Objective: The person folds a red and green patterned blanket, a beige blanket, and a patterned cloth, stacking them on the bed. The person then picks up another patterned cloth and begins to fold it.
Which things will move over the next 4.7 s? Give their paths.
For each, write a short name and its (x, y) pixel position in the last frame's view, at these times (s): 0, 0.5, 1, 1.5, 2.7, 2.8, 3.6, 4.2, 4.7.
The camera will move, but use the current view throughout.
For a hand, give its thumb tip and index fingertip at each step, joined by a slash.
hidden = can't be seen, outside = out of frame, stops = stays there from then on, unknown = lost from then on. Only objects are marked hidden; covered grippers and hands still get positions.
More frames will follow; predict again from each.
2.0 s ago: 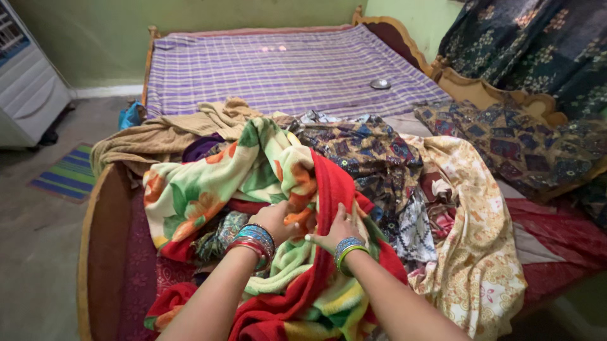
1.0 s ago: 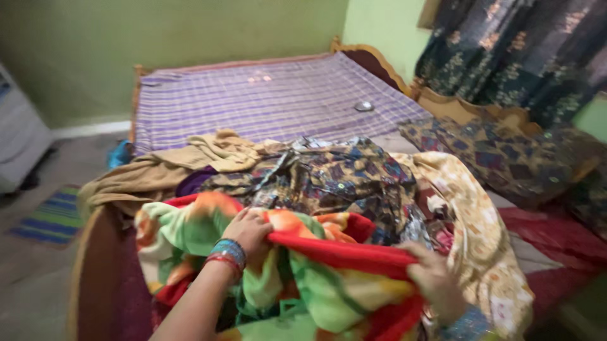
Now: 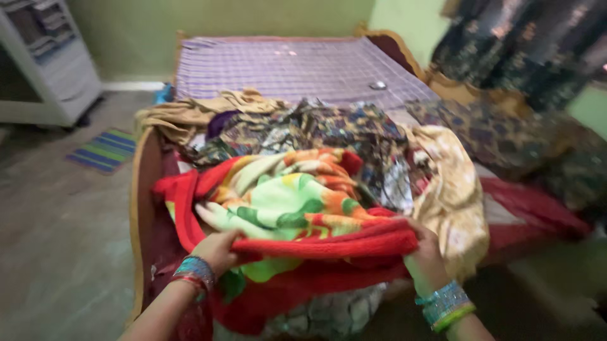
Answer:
red and green floral blanket: (285, 223) (227, 277) (148, 280) outside outside outside outside outside outside
left hand: (259, 256)/(250, 239) (216, 325)/(229, 292) outside outside outside outside outside outside outside
right hand: (389, 229)/(383, 217) outside/(292, 266) (141, 283)/(149, 255) outside (41, 156)/(43, 150) (8, 131)/(6, 125) outside outside (47, 127)/(48, 126)

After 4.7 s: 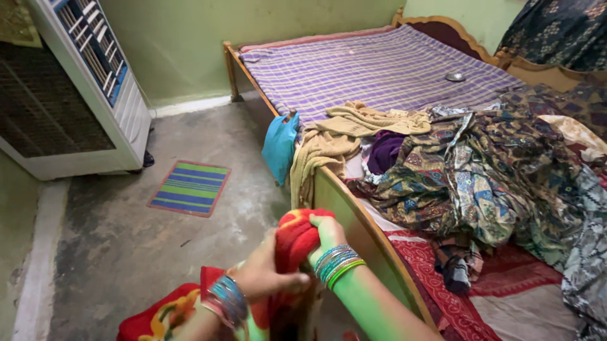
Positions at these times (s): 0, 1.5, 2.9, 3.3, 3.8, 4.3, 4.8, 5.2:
red and green floral blanket: (270, 289) (234, 320) (229, 298) (218, 258) (229, 274) (212, 258) (227, 274) (227, 265)
left hand: (301, 274)/(288, 229) (266, 241)/(272, 225) (221, 238)/(201, 192) (186, 185)/(185, 179) (238, 249)/(238, 196) (148, 167)/(152, 173) (232, 218)/(231, 187) (167, 190)/(156, 175)
right hand: (311, 215)/(304, 212) (271, 256)/(270, 223) (291, 243)/(283, 228) (273, 267)/(273, 253) (245, 215)/(250, 213) (296, 256)/(300, 247) (244, 213)/(240, 202) (311, 268)/(311, 257)

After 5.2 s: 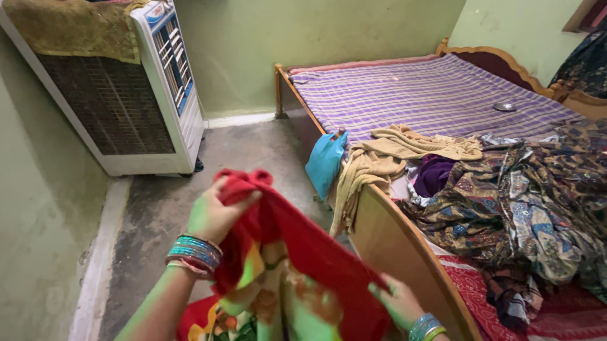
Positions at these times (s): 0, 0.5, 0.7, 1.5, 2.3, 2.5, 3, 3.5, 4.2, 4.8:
red and green floral blanket: (289, 270) (312, 281) (294, 268) (289, 267) (300, 274) (294, 281) (275, 282) (273, 271) (274, 276) (322, 265)
left hand: (255, 194)/(243, 179) (323, 232)/(318, 203) (284, 199)/(280, 188) (301, 231)/(305, 215) (301, 244)/(285, 218) (283, 262)/(278, 268) (321, 242)/(324, 237) (330, 235)/(332, 223) (326, 249)/(312, 241) (339, 256)/(338, 254)
right hand: (363, 286)/(362, 277) (323, 222)/(324, 215) (355, 276)/(353, 262) (331, 240)/(332, 223) (340, 222)/(351, 215) (351, 236)/(351, 231) (332, 253)/(329, 245) (335, 219)/(334, 208) (341, 216)/(345, 208) (396, 193)/(398, 194)

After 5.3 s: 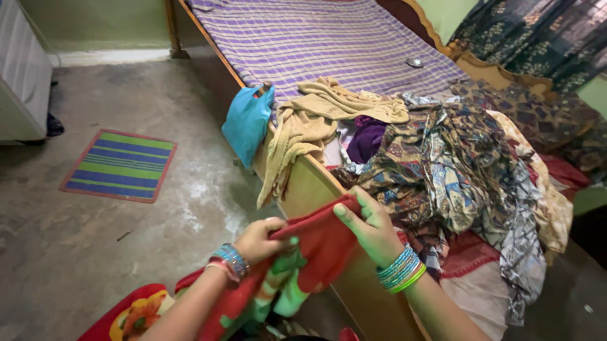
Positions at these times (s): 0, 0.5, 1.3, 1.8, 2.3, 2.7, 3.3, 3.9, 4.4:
red and green floral blanket: (280, 275) (286, 275) (288, 269) (282, 260) (280, 253) (273, 247) (253, 252) (224, 242) (208, 228)
left hand: (292, 245)/(291, 236) (236, 262)/(227, 250) (239, 283)/(233, 269) (285, 225)/(277, 215) (255, 249)/(240, 234) (188, 245)/(183, 229) (250, 225)/(243, 209) (127, 233)/(124, 234) (237, 219)/(229, 215)
right hand: (336, 208)/(338, 205) (408, 186)/(406, 191) (369, 217)/(364, 196) (325, 252)/(317, 224) (328, 216)/(329, 194) (358, 201)/(362, 185) (281, 225)/(278, 196) (272, 184)/(279, 160) (239, 206)/(247, 205)

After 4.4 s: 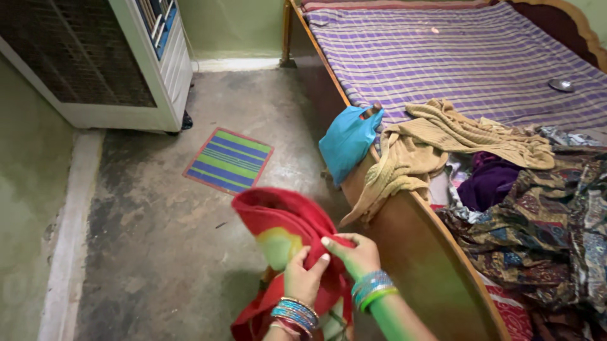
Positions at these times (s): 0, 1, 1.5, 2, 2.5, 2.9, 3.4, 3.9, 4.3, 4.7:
red and green floral blanket: (294, 256) (265, 277) (250, 287) (288, 309) (270, 293) (278, 270) (297, 222) (304, 251) (300, 282) (340, 295)
left hand: (325, 255)/(317, 247) (237, 233)/(244, 214) (141, 253)/(111, 183) (265, 267)/(267, 238) (238, 267)/(232, 234) (209, 212)/(188, 188) (283, 213)/(274, 195) (265, 240)/(269, 204) (251, 254)/(260, 221) (340, 263)/(346, 225)
right hand: (328, 240)/(335, 239) (293, 268)/(282, 234) (338, 236)/(330, 203) (304, 259)/(299, 226) (371, 277)/(368, 252) (371, 220)/(370, 199) (302, 205)/(319, 194) (375, 235)/(372, 206) (397, 274)/(400, 244) (335, 271)/(348, 213)

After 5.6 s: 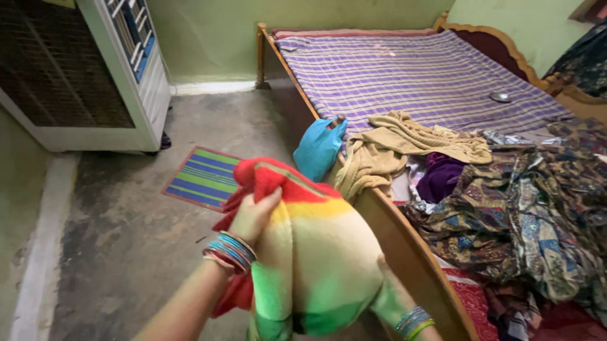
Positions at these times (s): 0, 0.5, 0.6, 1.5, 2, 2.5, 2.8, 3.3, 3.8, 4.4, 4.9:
red and green floral blanket: (303, 246) (283, 240) (282, 233) (292, 173) (285, 79) (294, 20) (304, 4) outside outside (318, 1) (315, 9)
left hand: (278, 190)/(286, 188) (226, 187)/(229, 191) (204, 177)/(220, 177) (244, 126)/(248, 131) (278, 58)/(279, 58) (288, 16)/outside outside outside outside (294, 5)/(298, 8) (310, 19)/(310, 15)
right hand: (378, 255)/(373, 256) (351, 191)/(340, 188) (350, 197)/(339, 192) (354, 152)/(371, 125) (305, 97)/(312, 45) (300, 24)/(301, 15) outside outside outside (312, 9)/outside (311, 17)/(318, 14)

